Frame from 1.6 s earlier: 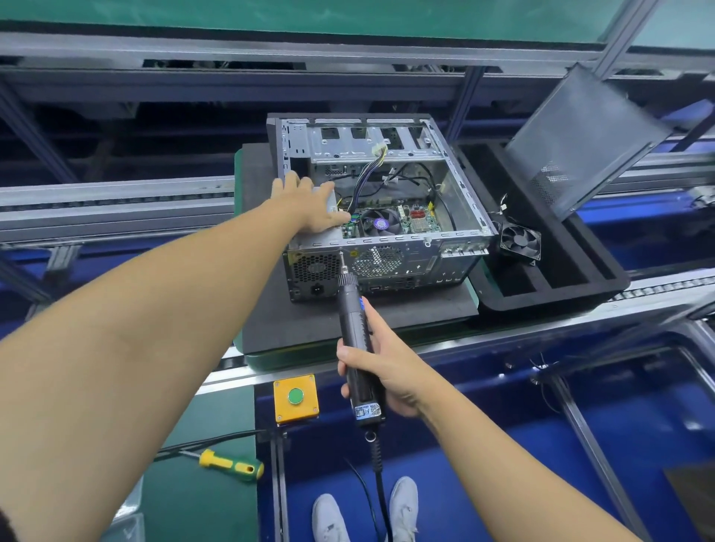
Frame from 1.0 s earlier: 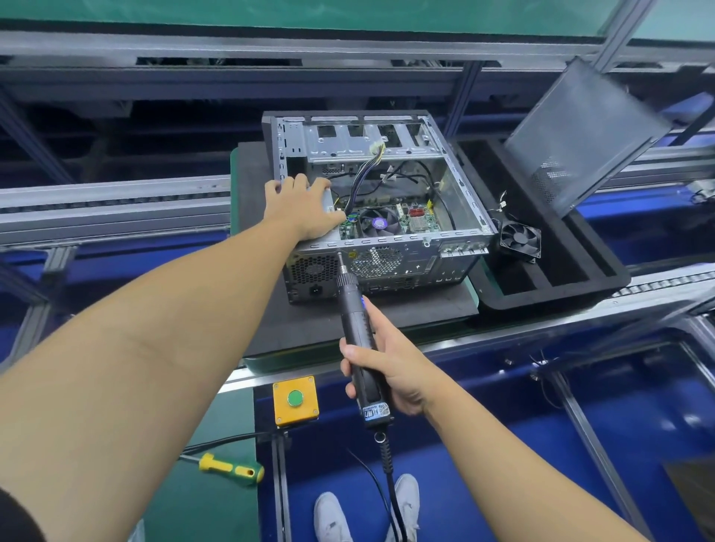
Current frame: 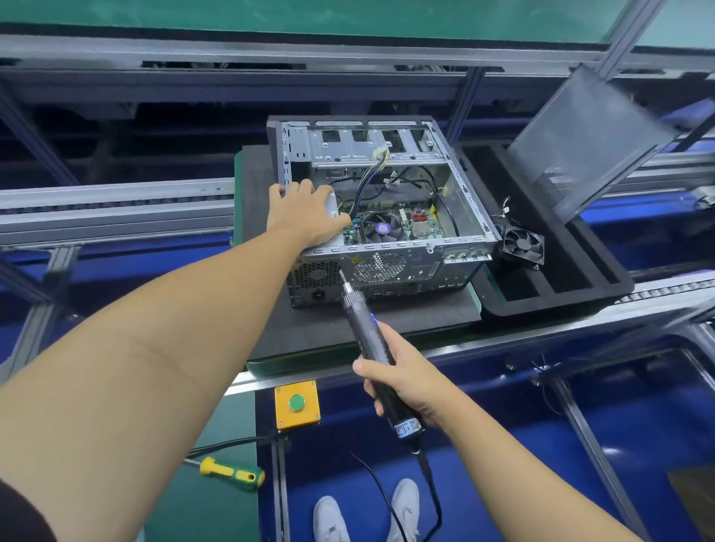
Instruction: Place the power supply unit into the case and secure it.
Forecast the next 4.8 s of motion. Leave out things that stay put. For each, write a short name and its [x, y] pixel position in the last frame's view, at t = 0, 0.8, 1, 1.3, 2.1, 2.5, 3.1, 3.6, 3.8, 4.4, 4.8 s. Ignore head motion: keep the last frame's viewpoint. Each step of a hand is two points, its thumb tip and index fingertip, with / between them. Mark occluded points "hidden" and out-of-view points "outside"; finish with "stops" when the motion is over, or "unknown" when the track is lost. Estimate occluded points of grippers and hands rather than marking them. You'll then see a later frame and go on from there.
black electric screwdriver: [377, 355] [407, 313] [384, 305] [302, 344] outside outside [158, 526] [167, 533] [172, 529] [172, 519] [206, 480]
left hand: [345, 212]/[326, 193] [345, 259]/[346, 249] [337, 259]/[347, 241] [185, 308]/[194, 319] outside outside outside outside outside outside [99, 482]/[94, 477]
right hand: [350, 366]/[355, 321] [382, 325]/[380, 293] [363, 321]/[351, 276] [292, 376]/[258, 328] outside outside outside/[106, 515] outside/[115, 519] outside/[122, 520] outside/[121, 511] [206, 522]/[149, 447]

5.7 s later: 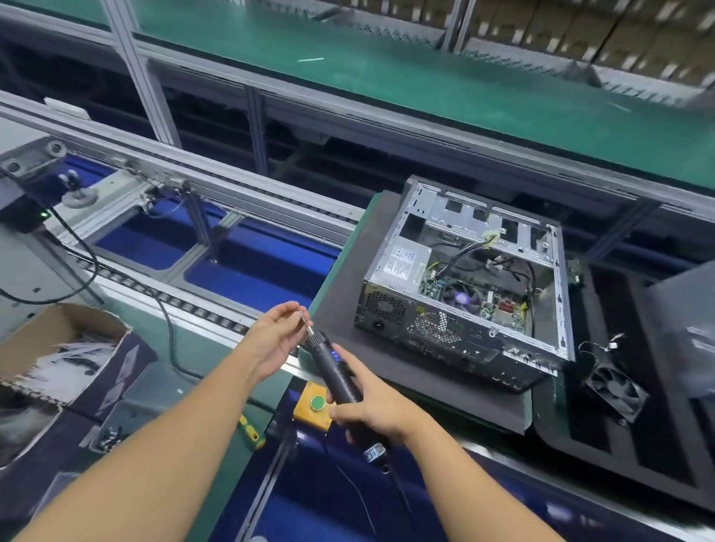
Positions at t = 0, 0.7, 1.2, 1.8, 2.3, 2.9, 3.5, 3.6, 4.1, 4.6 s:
black electric screwdriver: [345, 394] [349, 394] [351, 394] [380, 398] [381, 419] [373, 401] [367, 392] stops
small silver screw: [304, 320] [309, 318] [314, 314] [368, 317] [393, 336] [379, 311] [374, 302] stops
left hand: [299, 317]/[299, 308] [304, 318]/[304, 309] [312, 309]/[315, 304] [367, 310]/[368, 309] [412, 239]/[398, 249] [413, 248]/[401, 251] [407, 251]/[397, 254] stops
right hand: [328, 416]/[333, 345] [333, 414]/[333, 346] [333, 414]/[338, 343] [354, 415]/[382, 344] [354, 426]/[393, 370] [351, 414]/[387, 352] [344, 399]/[382, 340] stops

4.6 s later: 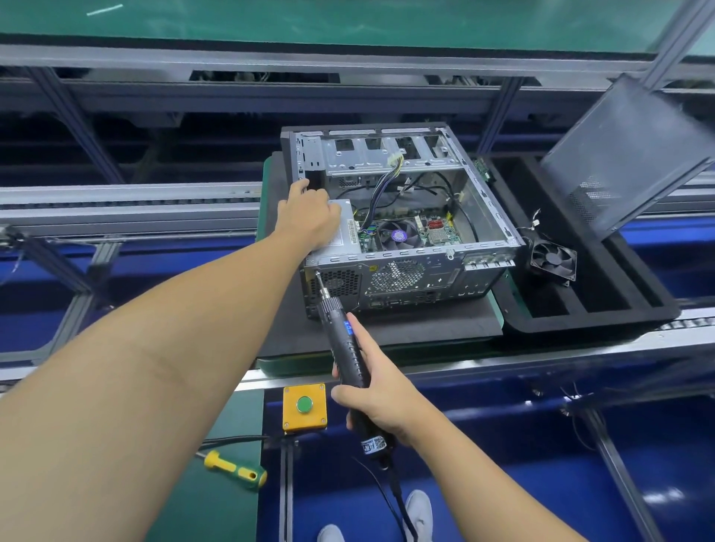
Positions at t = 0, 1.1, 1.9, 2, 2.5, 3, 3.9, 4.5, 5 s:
black electric screwdriver: [352, 371] [333, 373] [346, 384] [327, 398] [207, 447] [166, 502] [206, 461] [203, 464] [262, 412]
left hand: [326, 201]/[323, 214] [326, 200]/[324, 212] [291, 210]/[298, 190] [255, 221]/[264, 212] [84, 422]/[82, 446] outside outside outside [179, 372]/[178, 368]
right hand: [331, 392]/[344, 310] [301, 387]/[330, 313] [324, 394]/[325, 359] [307, 410]/[301, 372] [178, 502]/[181, 428] outside/[135, 508] [188, 500]/[185, 467] [185, 501]/[178, 467] [248, 448]/[238, 409]

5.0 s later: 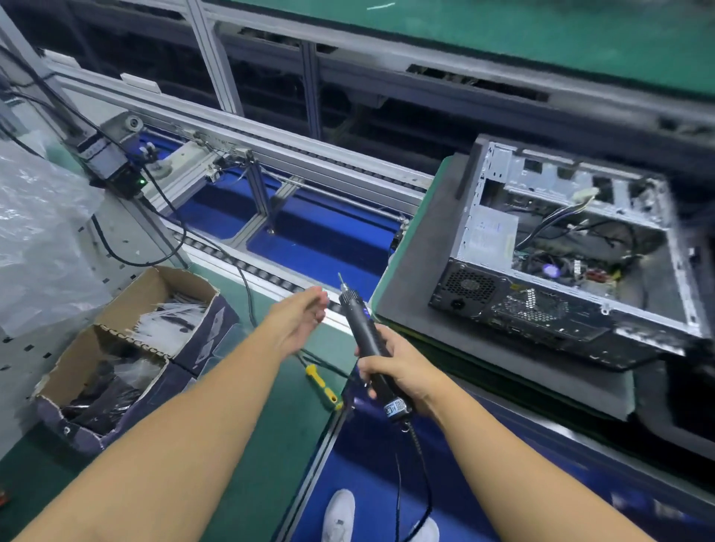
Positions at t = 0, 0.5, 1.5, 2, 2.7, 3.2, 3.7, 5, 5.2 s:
black electric screwdriver: [373, 352] [450, 355] [454, 363] [462, 376] [469, 398] [486, 420] [471, 413] [465, 430] [465, 430]
open computer case: [564, 251] [564, 251] [564, 251] [564, 251] [564, 251] [564, 251] [556, 260] [548, 272] [549, 272]
small silver screw: hidden [413, 273] [415, 277] [425, 291] [472, 309] [492, 337] [479, 333] [473, 344] [473, 344]
left hand: [325, 295]/[325, 292] [417, 266]/[424, 266] [417, 275]/[424, 274] [427, 289]/[435, 292] [477, 321]/[456, 336] [521, 258]/[498, 212] [512, 248]/[496, 218] [506, 263]/[489, 234] [506, 263]/[490, 234]
right hand: [356, 370]/[356, 341] [431, 371]/[433, 334] [435, 379]/[434, 348] [441, 392]/[443, 361] [450, 407]/[464, 368] [466, 424]/[478, 391] [448, 418]/[469, 380] [445, 434]/[465, 395] [446, 434]/[466, 394]

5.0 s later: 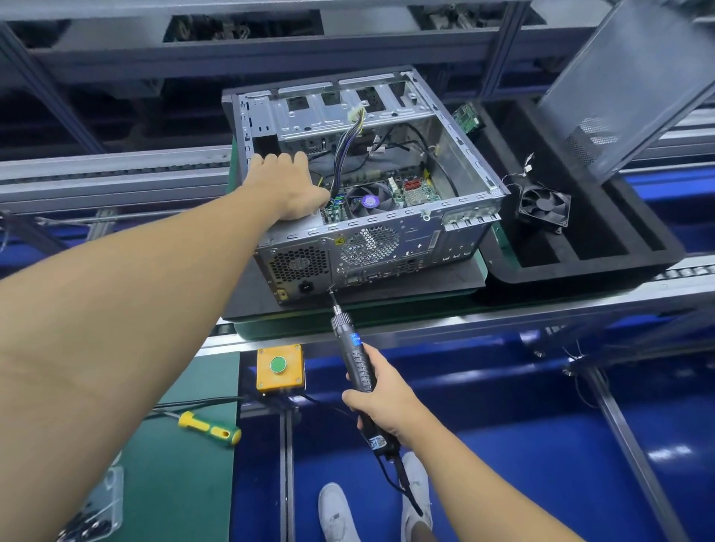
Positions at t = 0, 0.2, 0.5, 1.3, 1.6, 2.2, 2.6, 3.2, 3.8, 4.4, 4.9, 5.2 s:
black electric screwdriver: [362, 378] [363, 378] [359, 376] [359, 375] [367, 385] [245, 430] [154, 484] [154, 479] [173, 454] [189, 429] [272, 385] [292, 381]
small silver screw: hidden hidden hidden hidden hidden hidden hidden hidden hidden hidden [182, 346] [201, 335]
left hand: [323, 194]/[297, 172] [323, 194]/[297, 172] [323, 194]/[298, 169] [322, 192]/[298, 171] [320, 187]/[295, 172] [99, 292]/[88, 319] outside outside outside [100, 450]/[71, 465] [170, 345]/[185, 341] [200, 332]/[207, 331]
right hand: [344, 395]/[349, 344] [346, 394]/[351, 343] [341, 392]/[344, 344] [336, 393]/[343, 338] [345, 402]/[348, 348] [231, 452]/[195, 408] [143, 511]/[104, 473] [132, 512]/[112, 464] [153, 481]/[135, 436] [178, 452]/[140, 420] [260, 406]/[227, 365] [286, 397]/[249, 361]

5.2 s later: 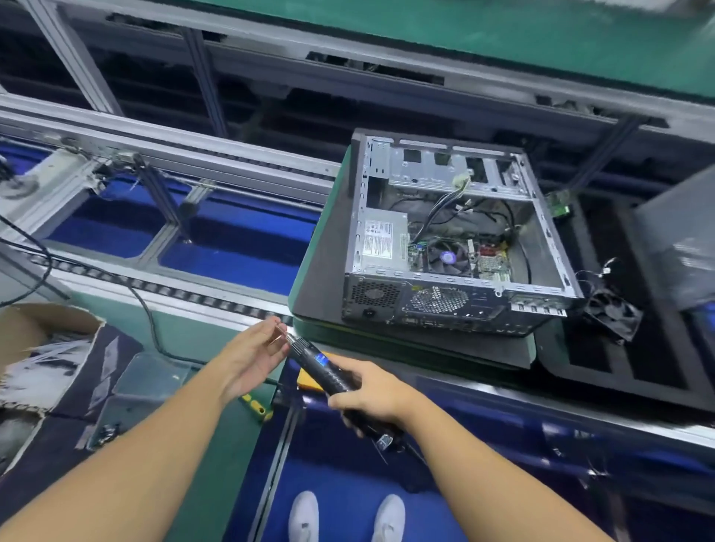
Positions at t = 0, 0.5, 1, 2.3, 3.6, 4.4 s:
black electric screwdriver: [340, 391] [341, 392] [343, 390] [362, 406] [350, 405] [361, 402]
small silver screw: [277, 324] [280, 320] [298, 323] [351, 317] [331, 325] [355, 325]
left hand: [278, 321]/[282, 322] [278, 310]/[288, 323] [299, 314]/[306, 320] [406, 238]/[386, 205] [331, 318]/[337, 324] [353, 317]/[355, 319]
right hand: [330, 402]/[311, 361] [330, 401]/[316, 364] [328, 401]/[320, 352] [341, 429]/[368, 355] [330, 427]/[351, 350] [339, 422]/[367, 347]

